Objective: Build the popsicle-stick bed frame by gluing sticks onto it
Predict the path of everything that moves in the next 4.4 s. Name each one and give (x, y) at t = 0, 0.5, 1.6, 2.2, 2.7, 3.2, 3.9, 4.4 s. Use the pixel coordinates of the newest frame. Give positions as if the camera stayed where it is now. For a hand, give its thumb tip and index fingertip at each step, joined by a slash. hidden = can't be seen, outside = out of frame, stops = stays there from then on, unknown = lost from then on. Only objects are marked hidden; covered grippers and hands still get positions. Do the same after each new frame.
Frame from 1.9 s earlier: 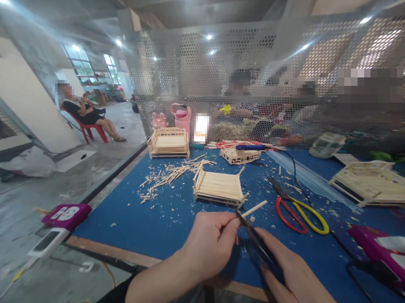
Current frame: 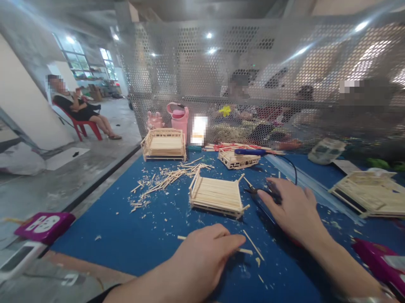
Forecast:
thin wooden stick: (218, 245) (226, 204) (218, 198) (217, 198) (219, 196) stops
left hand: (229, 248)/(247, 245) (214, 191)/(223, 185) (192, 190)/(195, 185) (190, 190)/(195, 188) stops
right hand: (259, 191)/(263, 184) (256, 208)/(248, 208) (247, 205)/(244, 208) (246, 204)/(243, 206) stops

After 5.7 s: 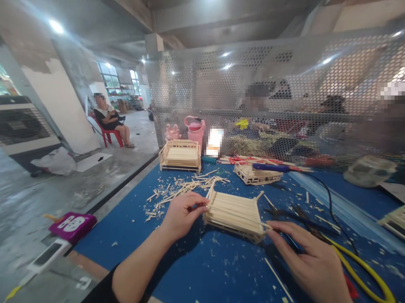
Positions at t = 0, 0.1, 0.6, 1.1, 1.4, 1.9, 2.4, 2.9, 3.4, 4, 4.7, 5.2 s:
dark blue cutting pliers: (286, 217) (286, 217) (286, 217) (286, 217) (286, 217) (286, 217) (286, 217) (286, 217) (286, 217) (286, 217) (290, 214) (351, 220)
thin wooden stick: (236, 215) (237, 217) (237, 216) (236, 214) (236, 212) (236, 215) (240, 221) (237, 280) (266, 301) (254, 273) (246, 266) (262, 274)
left hand: (208, 206)/(211, 206) (208, 207)/(211, 205) (207, 204)/(210, 205) (206, 202)/(210, 204) (206, 201)/(209, 203) (207, 204)/(210, 205) (201, 211)/(208, 198) (255, 296)/(261, 287) outside (265, 275)/(265, 301) (257, 264)/(250, 293) (273, 275)/(278, 299)

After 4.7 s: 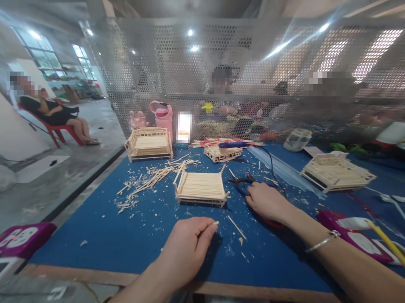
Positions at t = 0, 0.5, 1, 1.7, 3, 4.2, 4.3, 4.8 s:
dark blue cutting pliers: (245, 182) (276, 174) (269, 206) (273, 208) (266, 222) (255, 234) stops
thin wooden stick: (209, 226) (219, 228) (236, 226) (240, 234) (221, 206) (229, 213) (230, 213) (235, 219)
left hand: (216, 222)/(212, 244) (225, 225)/(230, 241) (242, 224)/(242, 247) (251, 233)/(241, 261) (225, 208)/(232, 214) (234, 214)/(242, 226) (234, 215)/(242, 228) (236, 221)/(244, 229)
right hand: (248, 195)/(250, 201) (291, 185)/(304, 202) (315, 220)/(288, 247) (269, 207)/(262, 206) (260, 252)/(248, 211) (260, 253)/(242, 215) (260, 252)/(243, 216) (258, 247)/(243, 224)

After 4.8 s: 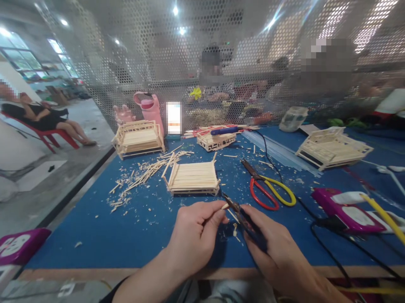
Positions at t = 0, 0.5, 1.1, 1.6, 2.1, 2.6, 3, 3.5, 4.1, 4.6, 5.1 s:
dark blue cutting pliers: (244, 221) (244, 220) (247, 219) (246, 220) (260, 217) (240, 153) (229, 160) stops
red and yellow scissors: (266, 185) (266, 185) (266, 185) (266, 185) (266, 185) (266, 185) (258, 185) (283, 224) (250, 240) (250, 233) (250, 231)
thin wooden stick: (223, 208) (223, 209) (224, 209) (224, 211) (219, 202) (217, 201) (213, 203) (216, 205) (221, 214) (220, 214) (215, 216)
left hand: (223, 210)/(232, 217) (224, 209)/(232, 222) (224, 210)/(233, 223) (225, 211)/(228, 234) (220, 200)/(226, 214) (217, 199)/(221, 216) (215, 201)/(219, 212) (218, 203)/(224, 210) (220, 212)/(225, 236) (220, 215)/(226, 240) (217, 217)/(223, 240)
right hand: (248, 232)/(233, 211) (254, 233)/(237, 207) (255, 232)/(236, 215) (253, 235)/(234, 211) (253, 234)/(241, 219) (227, 160)/(236, 156) (251, 184)/(257, 177) (271, 227)/(258, 206) (240, 249)/(238, 234) (241, 241)/(243, 225) (236, 238)/(255, 242)

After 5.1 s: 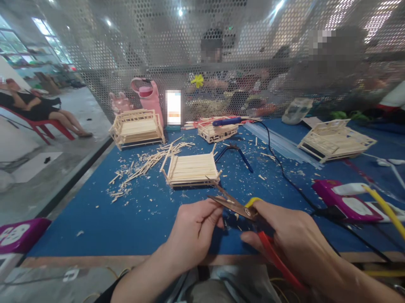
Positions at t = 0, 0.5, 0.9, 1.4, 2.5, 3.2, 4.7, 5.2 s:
red and yellow scissors: (254, 221) (293, 209) (265, 192) (300, 210) stops
thin wooden stick: (218, 206) (217, 208) (211, 208) (204, 172) (190, 176) (187, 172) hidden hidden
left hand: (220, 207)/(226, 229) (211, 211)/(227, 208) (203, 206)/(216, 200) (190, 179)/(198, 164) (164, 175)/(166, 172) (163, 172)/(166, 171) unknown
right hand: (238, 227)/(257, 231) (274, 199)/(288, 213) (248, 189)/(250, 193) unknown

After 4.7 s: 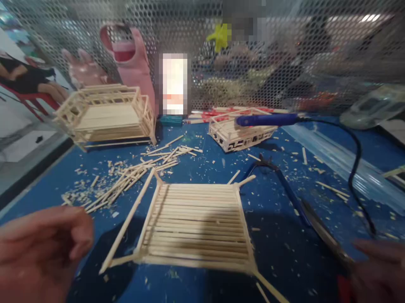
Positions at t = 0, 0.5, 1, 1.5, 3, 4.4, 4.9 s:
thin wooden stick: hidden hidden (262, 259) (224, 247) (184, 268) (200, 281) (193, 285)

